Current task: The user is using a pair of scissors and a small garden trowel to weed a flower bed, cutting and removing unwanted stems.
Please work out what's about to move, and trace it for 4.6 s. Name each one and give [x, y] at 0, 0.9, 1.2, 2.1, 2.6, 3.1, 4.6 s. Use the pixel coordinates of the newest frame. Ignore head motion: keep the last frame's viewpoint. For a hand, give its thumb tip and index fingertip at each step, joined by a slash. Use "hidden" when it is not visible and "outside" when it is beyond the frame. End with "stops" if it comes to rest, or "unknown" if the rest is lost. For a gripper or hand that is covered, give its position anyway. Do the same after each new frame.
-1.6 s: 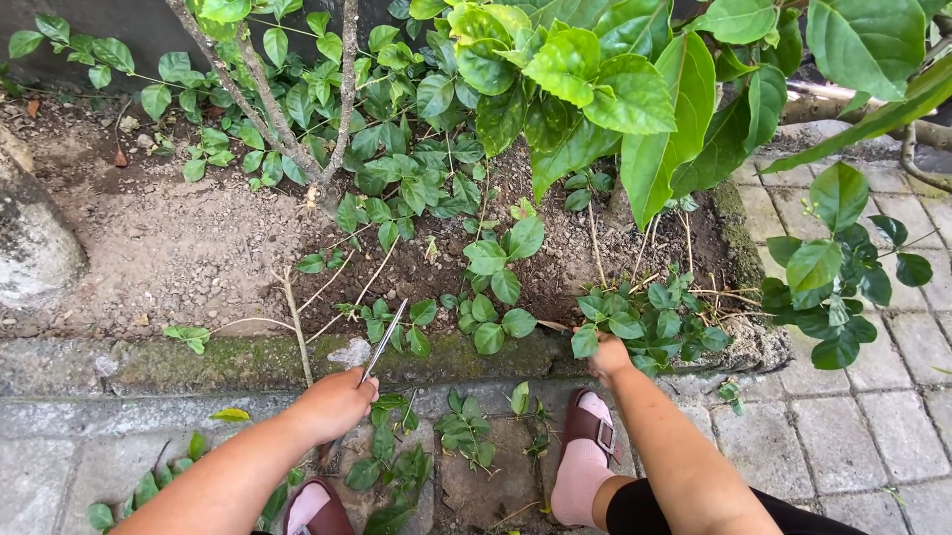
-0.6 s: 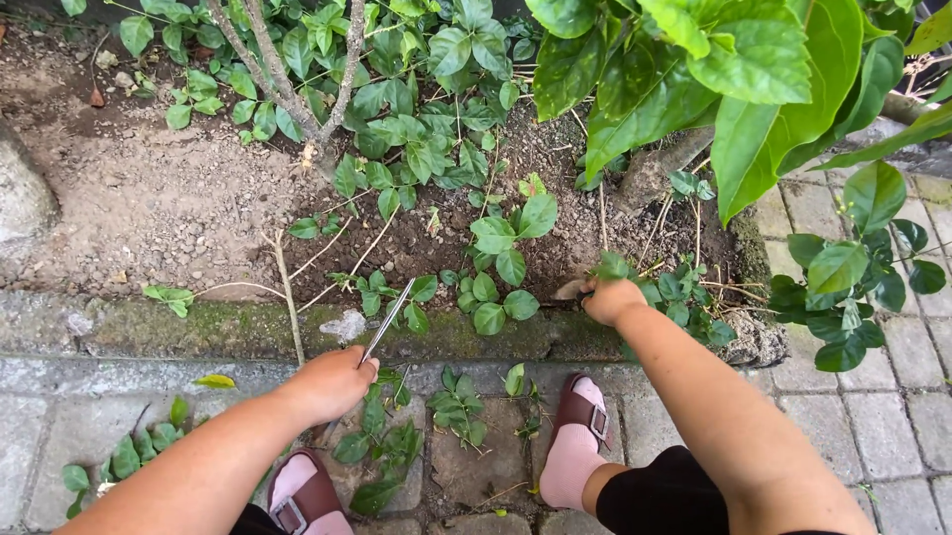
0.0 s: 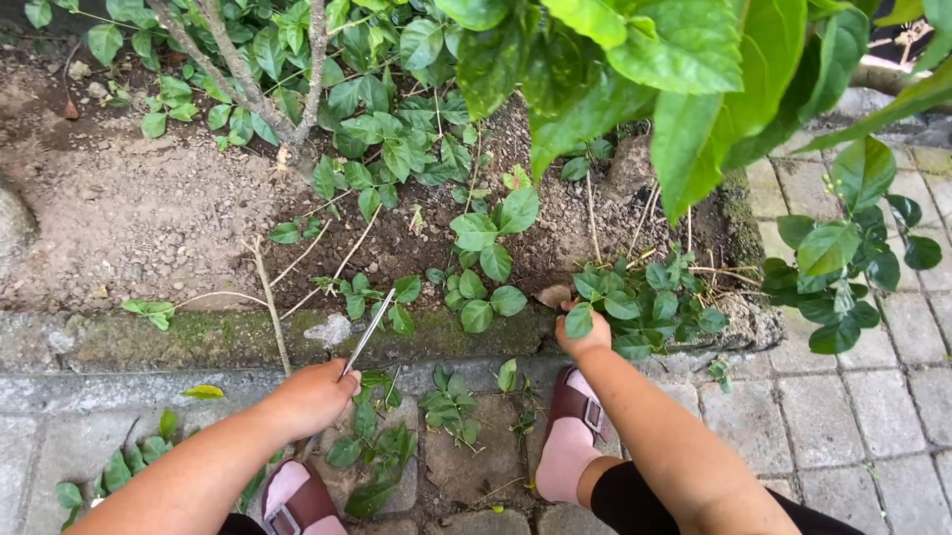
metal scissors: [360, 346] [355, 349] [354, 352] [363, 369] [360, 364] [356, 367] [389, 350]
small garden trowel with dark handle: [562, 302] [552, 295] [533, 285] [555, 284] [538, 282] [548, 285] hidden
left hand: [354, 375]/[342, 387] [352, 377]/[345, 393] [354, 377]/[347, 392] [363, 395]/[358, 411] [361, 391]/[361, 406] [361, 388]/[354, 403] [386, 380]/[381, 395]
right hand: [561, 318]/[563, 308] [547, 307]/[560, 296] [537, 296]/[544, 279] [554, 295]/[562, 281] [532, 287]/[535, 278] [550, 304]/[560, 283] [544, 292]/[553, 273]

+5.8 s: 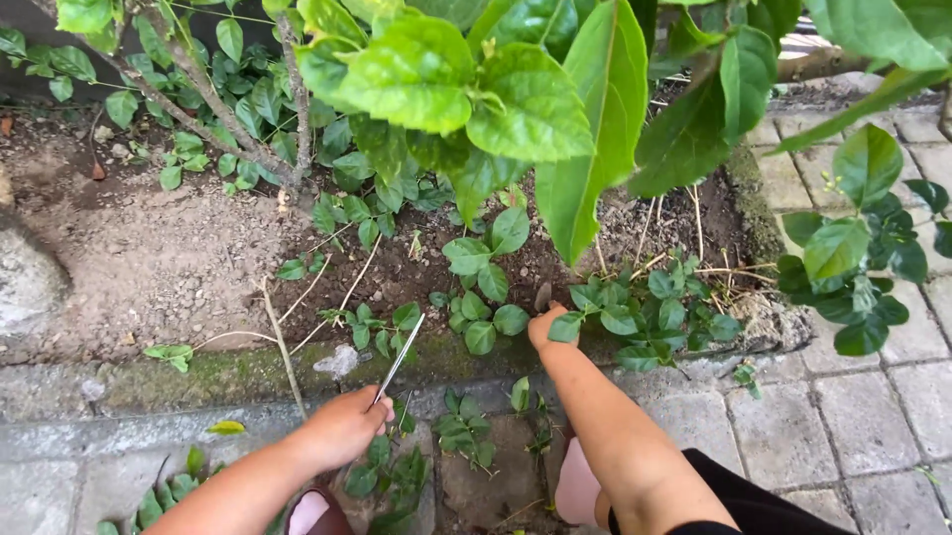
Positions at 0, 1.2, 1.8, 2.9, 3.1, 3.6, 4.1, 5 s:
metal scissors: [390, 374] [395, 391] [395, 393] [394, 394] [390, 387] [388, 389] [386, 388] [380, 402]
small garden trowel with dark handle: [543, 302] [540, 300] [570, 284] [566, 296] [566, 294] [550, 306] [545, 303] [553, 267]
left hand: [388, 405]/[383, 420] [393, 415]/[384, 428] [391, 416]/[384, 428] [386, 422]/[385, 432] [388, 414]/[385, 428] [385, 420]/[381, 434] [379, 421]/[380, 433] [376, 429]/[376, 434]
right hand: [541, 319]/[553, 306] [538, 312]/[547, 302] [565, 306]/[576, 288] [561, 309]/[575, 295] [562, 305]/[567, 297] [554, 321]/[562, 306] [550, 315]/[554, 307] [552, 280]/[559, 273]

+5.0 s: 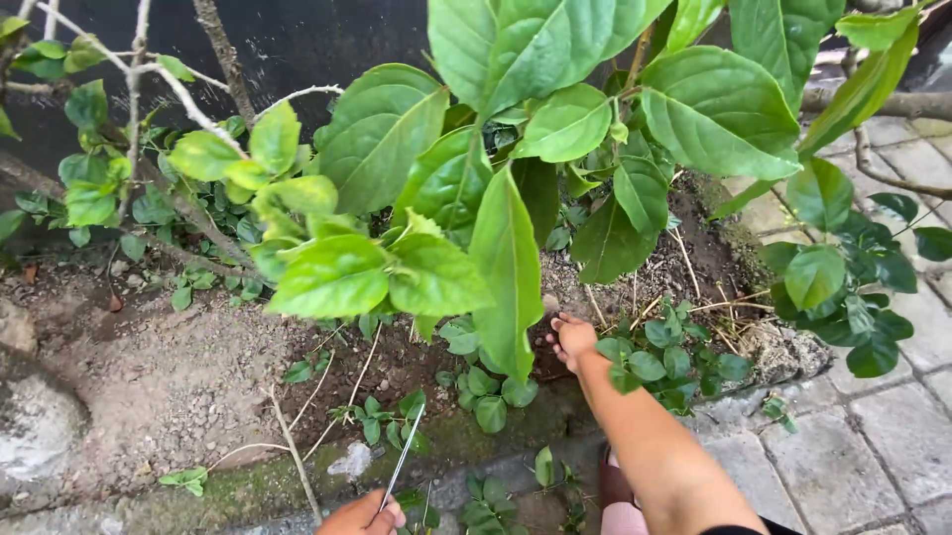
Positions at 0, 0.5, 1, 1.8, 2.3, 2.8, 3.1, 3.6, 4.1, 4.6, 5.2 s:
metal scissors: [394, 476] [393, 491] [401, 490] [404, 511] [418, 494] [407, 486] [416, 482] [423, 518] [415, 498] [417, 509] [419, 509]
small garden trowel with dark handle: [552, 309] [560, 343] [558, 339] [554, 331] [575, 325] [596, 316] [611, 309] [604, 323] [597, 336] [586, 346] [585, 346]
left hand: [392, 506]/[394, 511] [391, 525]/[389, 523] [404, 522]/[400, 532] outside [418, 525]/[413, 530] [406, 519]/[405, 521] [413, 518]/[412, 527] outside [415, 529]/[405, 534] [418, 533]/outside outside
right hand: [553, 323]/[559, 314] [562, 338]/[573, 323] [568, 326]/[571, 312] [550, 336]/[558, 325] [574, 347]/[576, 326] [584, 324]/[588, 309] [607, 318]/[619, 306] [588, 351]/[599, 319] [598, 349]/[604, 329] [584, 358]/[592, 346] [583, 357]/[593, 344]

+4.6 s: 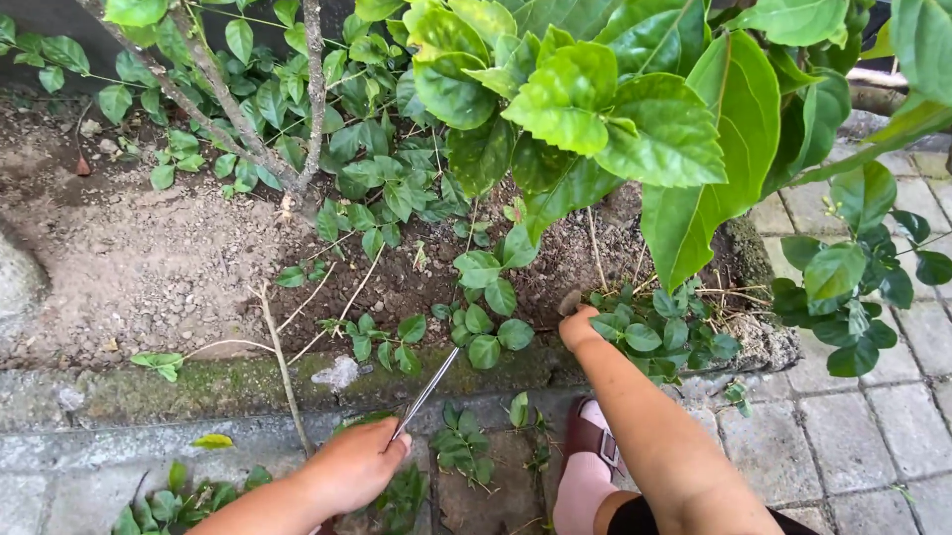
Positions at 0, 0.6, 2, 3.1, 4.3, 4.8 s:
small garden trowel with dark handle: [571, 306] [574, 304] [570, 314] [564, 292] [580, 270] [555, 292]
right hand: [567, 316]/[577, 307] [570, 314]/[581, 303] [569, 327]/[579, 314] [562, 308]/[565, 281] [571, 287]/[586, 265] [568, 317]/[562, 292]

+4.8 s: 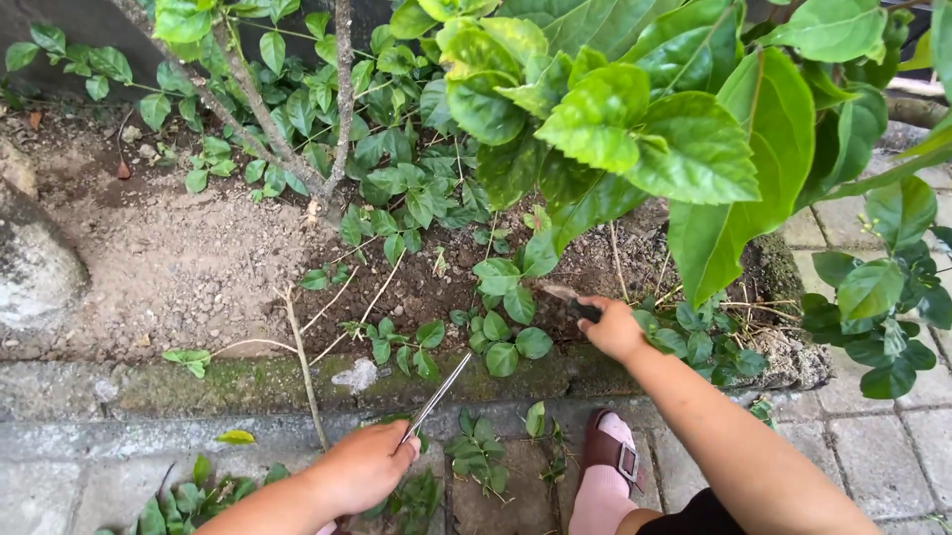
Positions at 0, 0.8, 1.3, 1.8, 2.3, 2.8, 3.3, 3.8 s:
metal scissors: [419, 419] [413, 417] [390, 378] stops
small garden trowel with dark handle: [574, 303] [568, 314] [579, 324] [464, 337] [472, 342] [471, 341] [470, 341] hidden
left hand: [417, 444]/[404, 448] [409, 442]/[396, 446] [387, 404]/[374, 411] stops
right hand: [586, 329]/[582, 304] [574, 330]/[570, 315] [599, 335]/[590, 319] [475, 344]/[467, 332] [471, 350]/[473, 335] [473, 336]/[469, 327] [475, 352]/[479, 339] [441, 348]/[451, 340]

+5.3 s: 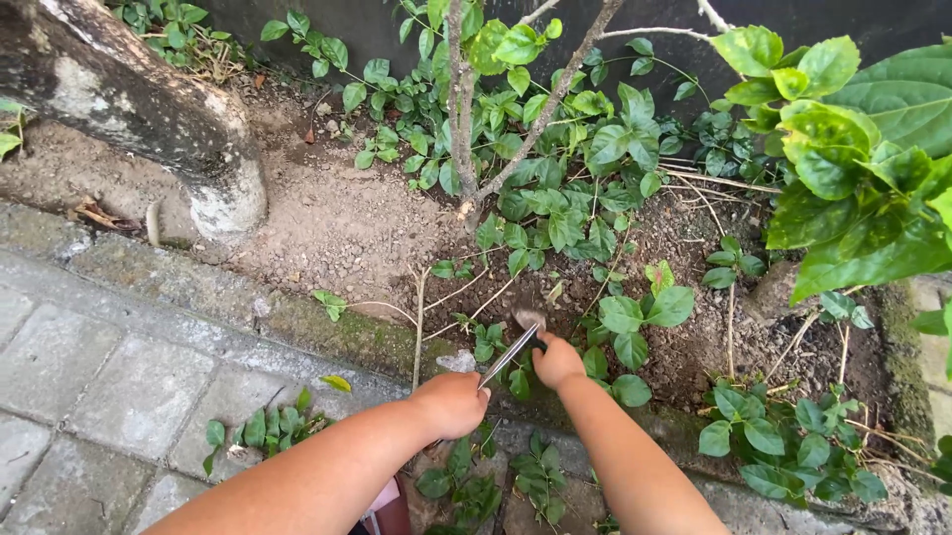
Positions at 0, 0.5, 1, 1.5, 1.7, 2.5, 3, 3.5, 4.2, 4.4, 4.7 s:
small garden trowel with dark handle: [534, 330] [576, 342] [546, 367] [570, 337] [564, 333] [562, 333] [540, 365] [558, 354] [544, 329] [576, 341] [557, 352]
right hand: [535, 348]/[540, 330] [573, 353]/[570, 340] [541, 375]/[547, 362] [574, 341]/[572, 333] [575, 352]/[573, 351] [569, 353]/[572, 342] [537, 378]/[537, 367] [567, 366]/[562, 356] [558, 342]/[554, 334] [585, 340]/[581, 335] [566, 362]/[566, 358]

